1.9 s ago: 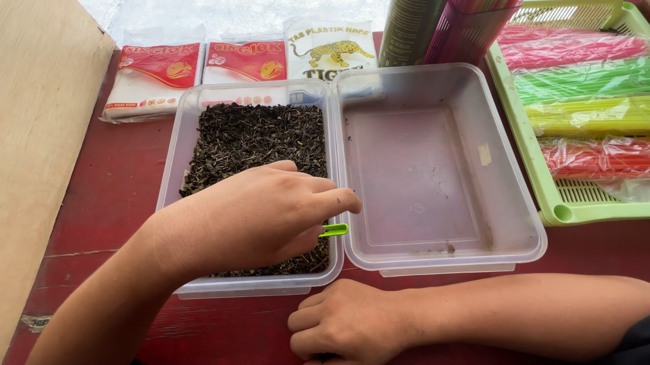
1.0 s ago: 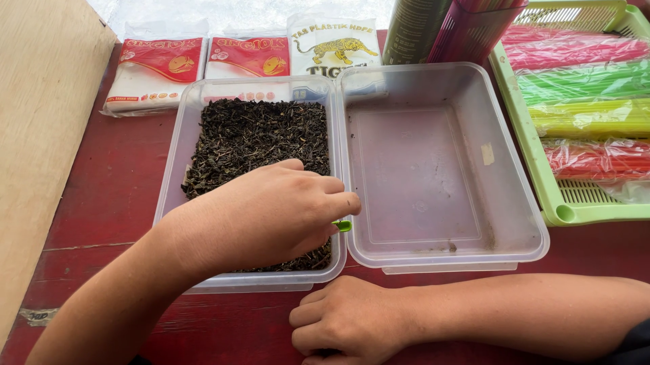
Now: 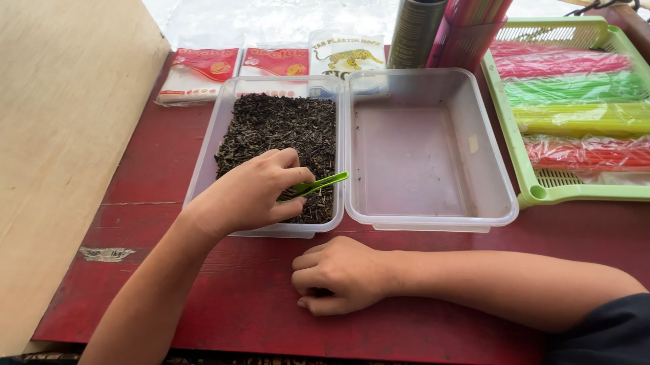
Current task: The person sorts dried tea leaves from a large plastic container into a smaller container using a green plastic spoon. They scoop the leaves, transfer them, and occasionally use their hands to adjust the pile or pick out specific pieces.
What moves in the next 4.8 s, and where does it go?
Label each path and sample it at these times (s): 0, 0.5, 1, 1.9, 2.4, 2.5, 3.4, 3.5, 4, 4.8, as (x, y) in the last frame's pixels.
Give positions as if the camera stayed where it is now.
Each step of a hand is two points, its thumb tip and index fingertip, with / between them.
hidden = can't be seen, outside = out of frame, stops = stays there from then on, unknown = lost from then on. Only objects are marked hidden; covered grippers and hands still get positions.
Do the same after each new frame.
green plastic spoon: (313, 186) (308, 182) (306, 170) (319, 166) (316, 172) (316, 172) (324, 176) (310, 162) (303, 131) (309, 165)
left hand: (304, 202)/(310, 185) (313, 193)/(294, 186) (309, 181)/(294, 169) (308, 184)/(299, 176) (313, 186)/(304, 170) (314, 187)/(309, 166) (315, 190)/(296, 188) (303, 179)/(283, 176) (288, 152)/(275, 157) (306, 178)/(287, 169)

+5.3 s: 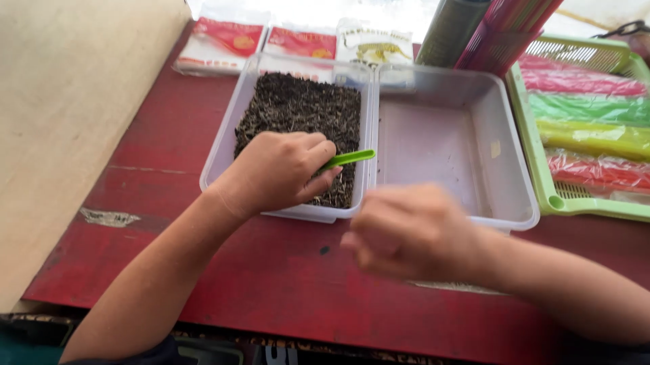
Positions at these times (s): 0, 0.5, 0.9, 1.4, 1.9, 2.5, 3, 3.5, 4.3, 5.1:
green plastic spoon: (345, 158) (345, 174) (347, 172) (341, 148) (414, 84) (415, 93) (410, 100) (418, 95) (415, 99) (418, 102)
spoonful of dried tea leaves: hidden hidden hidden (320, 145) (401, 79) (403, 87) (399, 95) (407, 89) (406, 92) (407, 95)
left hand: (339, 171)/(320, 166) (347, 184)/(337, 169) (339, 165)/(345, 133) (272, 100)/(279, 57) (283, 98)/(279, 67) (288, 99)/(285, 77) (294, 102)/(295, 85) (300, 108)/(301, 94) (306, 112)/(302, 98) (307, 114)/(306, 102)
right hand: (345, 240)/(363, 238) (369, 185)/(386, 183) (373, 182)/(394, 180) (392, 158)/(415, 155) (456, 89)/(470, 93) (446, 96)/(462, 101) (436, 102)/(454, 106) (445, 100)/(460, 103) (440, 102)/(455, 106) (442, 106)/(458, 108)

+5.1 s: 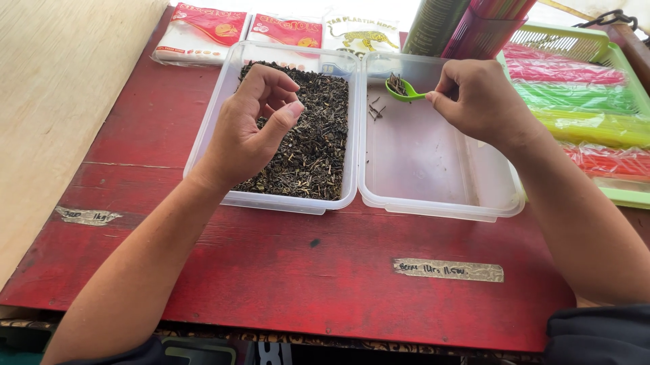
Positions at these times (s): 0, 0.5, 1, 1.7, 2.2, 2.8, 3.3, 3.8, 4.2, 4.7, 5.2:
green plastic spoon: (407, 93) (417, 102) (438, 121) (446, 117) (433, 120) (409, 106) (410, 98) (410, 95) (412, 94) (404, 87) (399, 96)
spoonful of dried tea leaves: (396, 85) (396, 100) (424, 128) (455, 109) (349, 122) stops
left hand: (296, 105)/(293, 93) (302, 110)/(297, 98) (303, 113)/(300, 101) (306, 118)/(303, 105) (309, 121)/(304, 107) (310, 127)/(307, 112) (312, 132)/(311, 115) (310, 133)/(310, 116) (309, 130)/(309, 114) (310, 132)/(310, 116) (313, 133)/(311, 119)
right hand: (431, 97)/(447, 99) (445, 105)/(455, 107) (462, 127)/(476, 132) (473, 121)/(485, 122) (454, 129)/(468, 131) (430, 110)/(440, 116) (427, 104)/(438, 108) (430, 100)/(436, 106) (426, 101)/(436, 106) (418, 93)/(425, 97) (415, 100)/(427, 101)

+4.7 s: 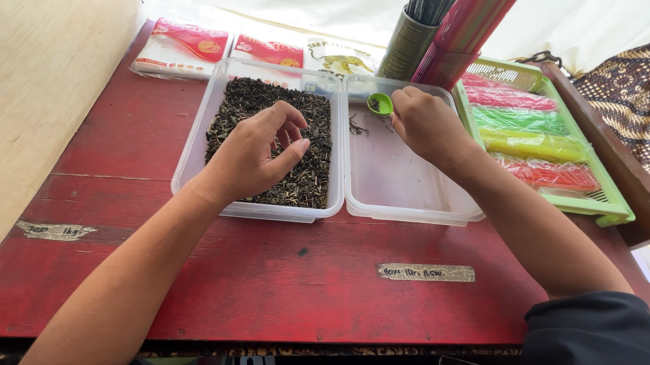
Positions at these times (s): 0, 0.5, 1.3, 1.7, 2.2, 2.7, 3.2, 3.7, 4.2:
green plastic spoon: (383, 106) (379, 114) (399, 127) (408, 128) (416, 130) (423, 131) (420, 132) (421, 133) (427, 128)
right hand: (395, 112)/(402, 116) (393, 118)/(404, 119) (412, 136)/(424, 140) (421, 142)/(434, 146) (431, 145)/(444, 146) (435, 147)/(448, 149) (432, 147)/(446, 150) (433, 148)/(445, 149) (439, 141)/(450, 146)

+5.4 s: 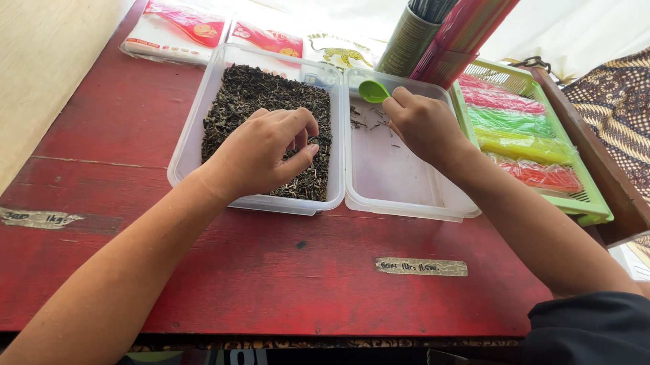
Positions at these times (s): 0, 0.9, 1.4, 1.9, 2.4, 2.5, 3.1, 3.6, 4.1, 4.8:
green plastic spoon: (377, 94) (415, 131) (417, 136) (377, 120) (371, 109) (375, 107) (378, 100) (409, 107) (391, 103) (384, 105)
right hand: (395, 115)/(399, 115) (432, 146)/(446, 154) (437, 147)/(448, 153) (395, 136)/(407, 138) (386, 118)/(396, 120) (388, 118)/(398, 119) (390, 112)/(402, 112) (421, 115)/(435, 115) (403, 113)/(412, 114) (398, 119)/(409, 123)

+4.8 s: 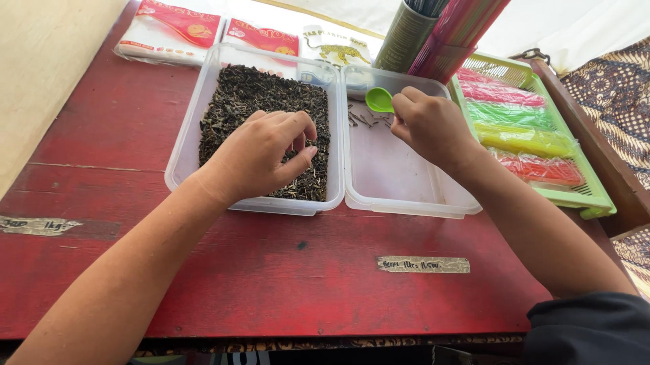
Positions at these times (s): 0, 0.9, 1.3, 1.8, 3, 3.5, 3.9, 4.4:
green plastic spoon: (382, 101) (372, 112) (371, 107) (370, 107) (421, 86) (440, 124) (468, 119) (407, 95)
left hand: (317, 151)/(309, 143) (318, 151)/(310, 142) (318, 150)/(309, 143) (317, 151)/(309, 144) (312, 152)/(310, 143) (315, 153)/(312, 145) (302, 125)/(299, 125) (252, 100)/(247, 100)
right hand: (397, 115)/(408, 119) (390, 126)/(403, 130) (386, 120)/(397, 123) (385, 122)/(398, 124) (452, 105)/(463, 104) (459, 120)/(468, 113) (504, 102)/(501, 99) (456, 88)/(470, 90)

